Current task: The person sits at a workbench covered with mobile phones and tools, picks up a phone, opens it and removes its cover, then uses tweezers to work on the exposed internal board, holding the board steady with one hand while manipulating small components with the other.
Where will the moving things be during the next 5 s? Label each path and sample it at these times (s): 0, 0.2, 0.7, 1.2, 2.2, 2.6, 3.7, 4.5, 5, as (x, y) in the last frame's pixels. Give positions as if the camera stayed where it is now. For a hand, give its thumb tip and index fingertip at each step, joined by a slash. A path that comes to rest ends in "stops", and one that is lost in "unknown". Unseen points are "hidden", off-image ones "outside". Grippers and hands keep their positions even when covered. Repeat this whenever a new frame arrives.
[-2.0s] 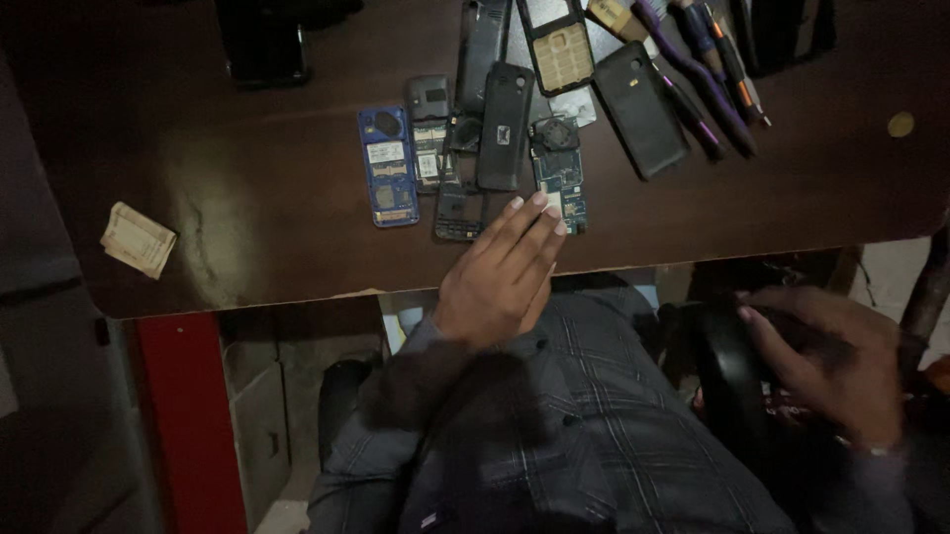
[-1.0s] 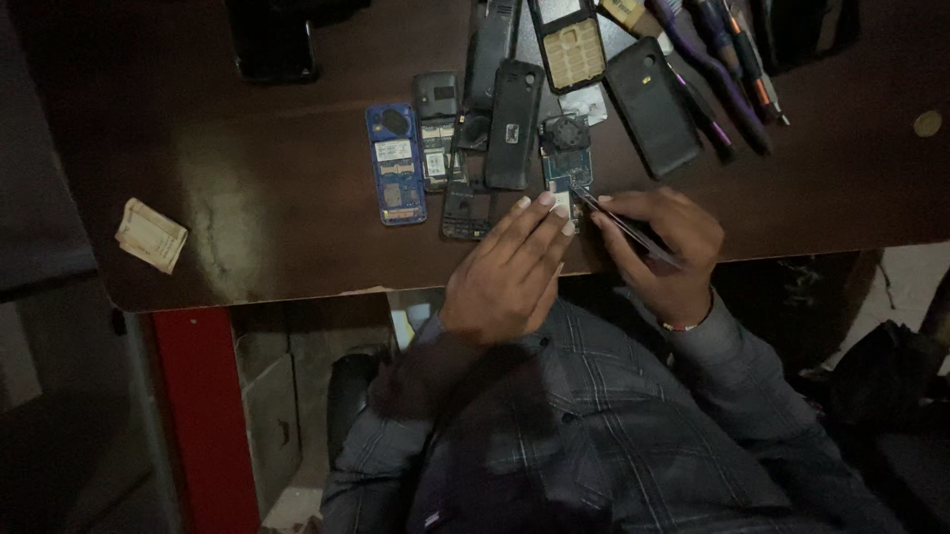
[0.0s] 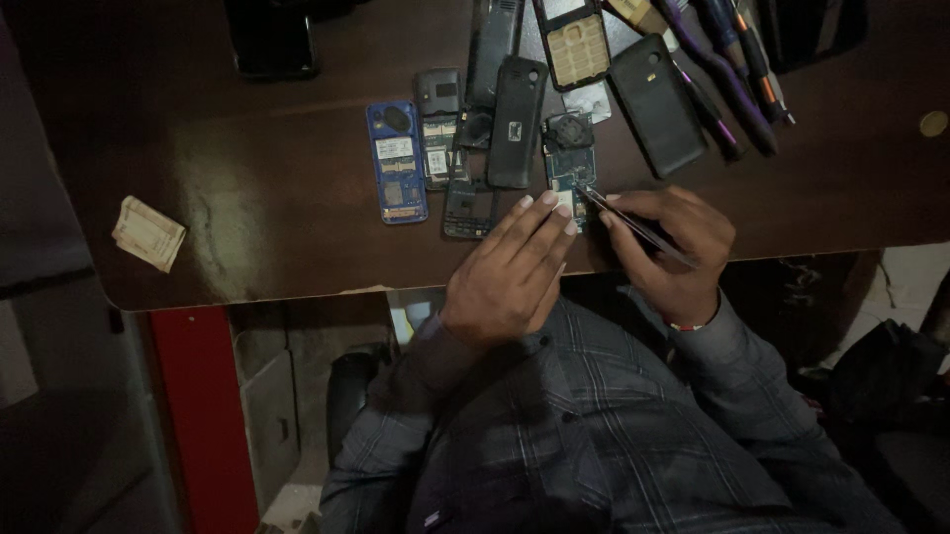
metal tweezers: (638, 227) (639, 227) (636, 224) (653, 226) (657, 228) (705, 259) (880, 313) (863, 295) (659, 245)
right hand: (609, 215)/(615, 201) (607, 214)/(614, 201) (607, 217)/(613, 202) (626, 214)/(631, 203) (624, 215)/(630, 205) (674, 240)/(681, 233) (849, 290)/(857, 284) (843, 280)/(852, 275) (631, 237)/(640, 222)

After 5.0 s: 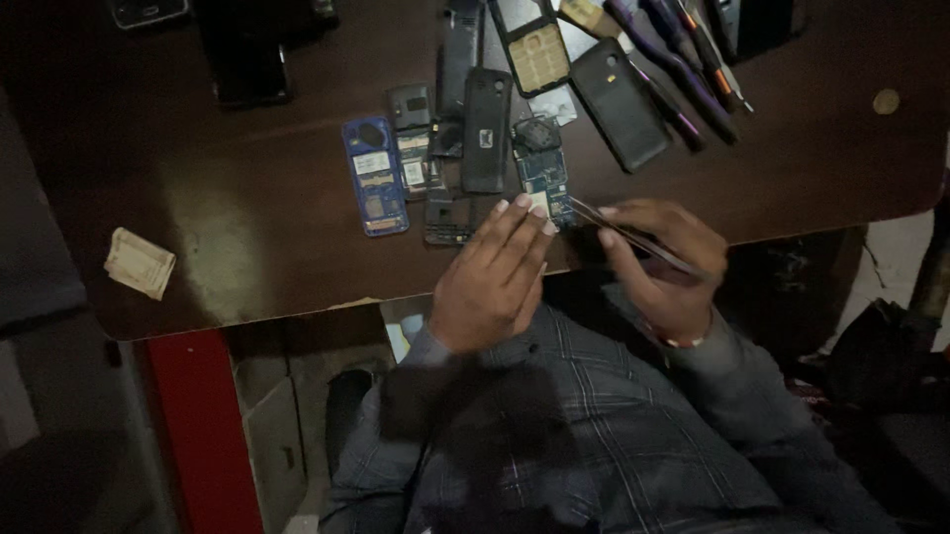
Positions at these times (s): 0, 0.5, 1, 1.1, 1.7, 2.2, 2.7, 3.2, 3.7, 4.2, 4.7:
metal tweezers: (635, 237) (614, 219) (642, 177) (641, 187) (611, 214) (603, 219) (602, 219) (601, 220) (602, 217) (617, 211) (603, 221)
right hand: (608, 232)/(615, 216) (575, 208)/(580, 191) (609, 187)/(601, 164) (615, 189)/(600, 172) (594, 212)/(590, 203) (583, 218)/(578, 206) (581, 217)/(576, 206) (579, 218)/(574, 208) (581, 216)/(578, 203) (592, 204)/(596, 191) (579, 210)/(584, 201)

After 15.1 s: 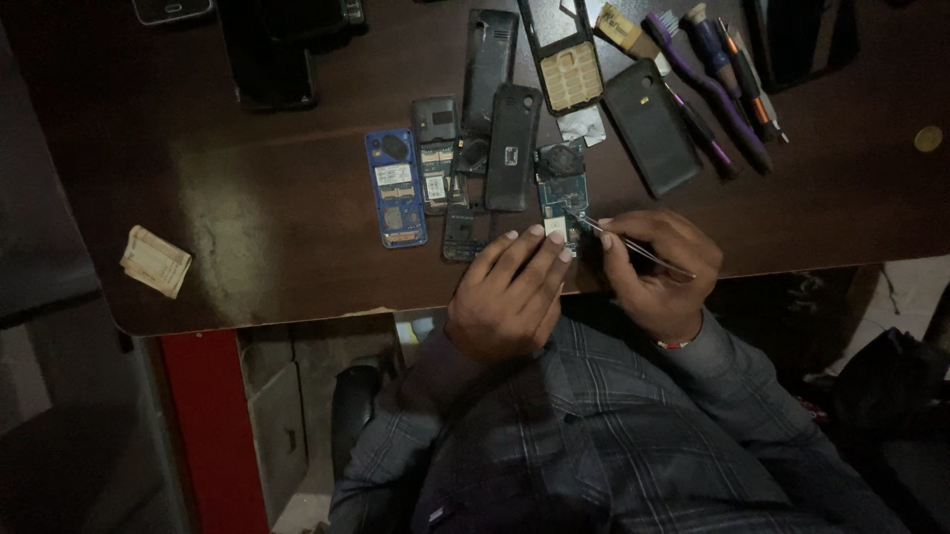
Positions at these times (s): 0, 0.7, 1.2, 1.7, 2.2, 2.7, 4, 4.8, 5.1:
metal tweezers: (634, 245) (631, 246) (649, 249) (669, 241) (668, 241) (667, 240) (640, 224) (627, 243) (637, 235)
left hand: (557, 283)/(561, 252) (558, 283)/(560, 252) (558, 284)/(561, 250) (555, 283)/(561, 248) (553, 286)/(567, 249) (563, 290)/(590, 256) (560, 284)/(572, 250) stops
right hand: (606, 233)/(608, 226) (605, 233)/(607, 227) (625, 231)/(628, 225) (646, 229)/(644, 218) (646, 230)/(644, 217) (638, 228)/(642, 217) (611, 214)/(619, 200) (593, 218)/(602, 208) (612, 217)/(621, 207)

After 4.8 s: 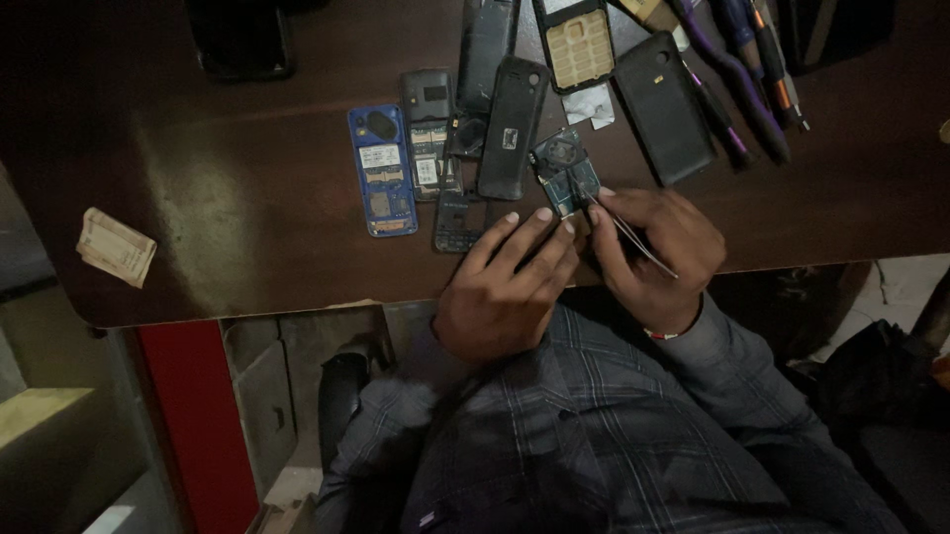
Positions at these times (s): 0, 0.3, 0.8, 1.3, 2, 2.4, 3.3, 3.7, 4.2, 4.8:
metal tweezers: (631, 234) (642, 226) (697, 242) (673, 232) (663, 235) (661, 234) (680, 242) (695, 243) (669, 234) (660, 226)
right hand: (596, 207)/(607, 197) (616, 207)/(627, 196) (657, 235)/(668, 214) (642, 229)/(649, 207) (633, 227)/(639, 209) (632, 226)/(636, 207) (653, 228)/(649, 217) (659, 245)/(662, 234) (638, 231)/(641, 211) (634, 225)/(639, 208)

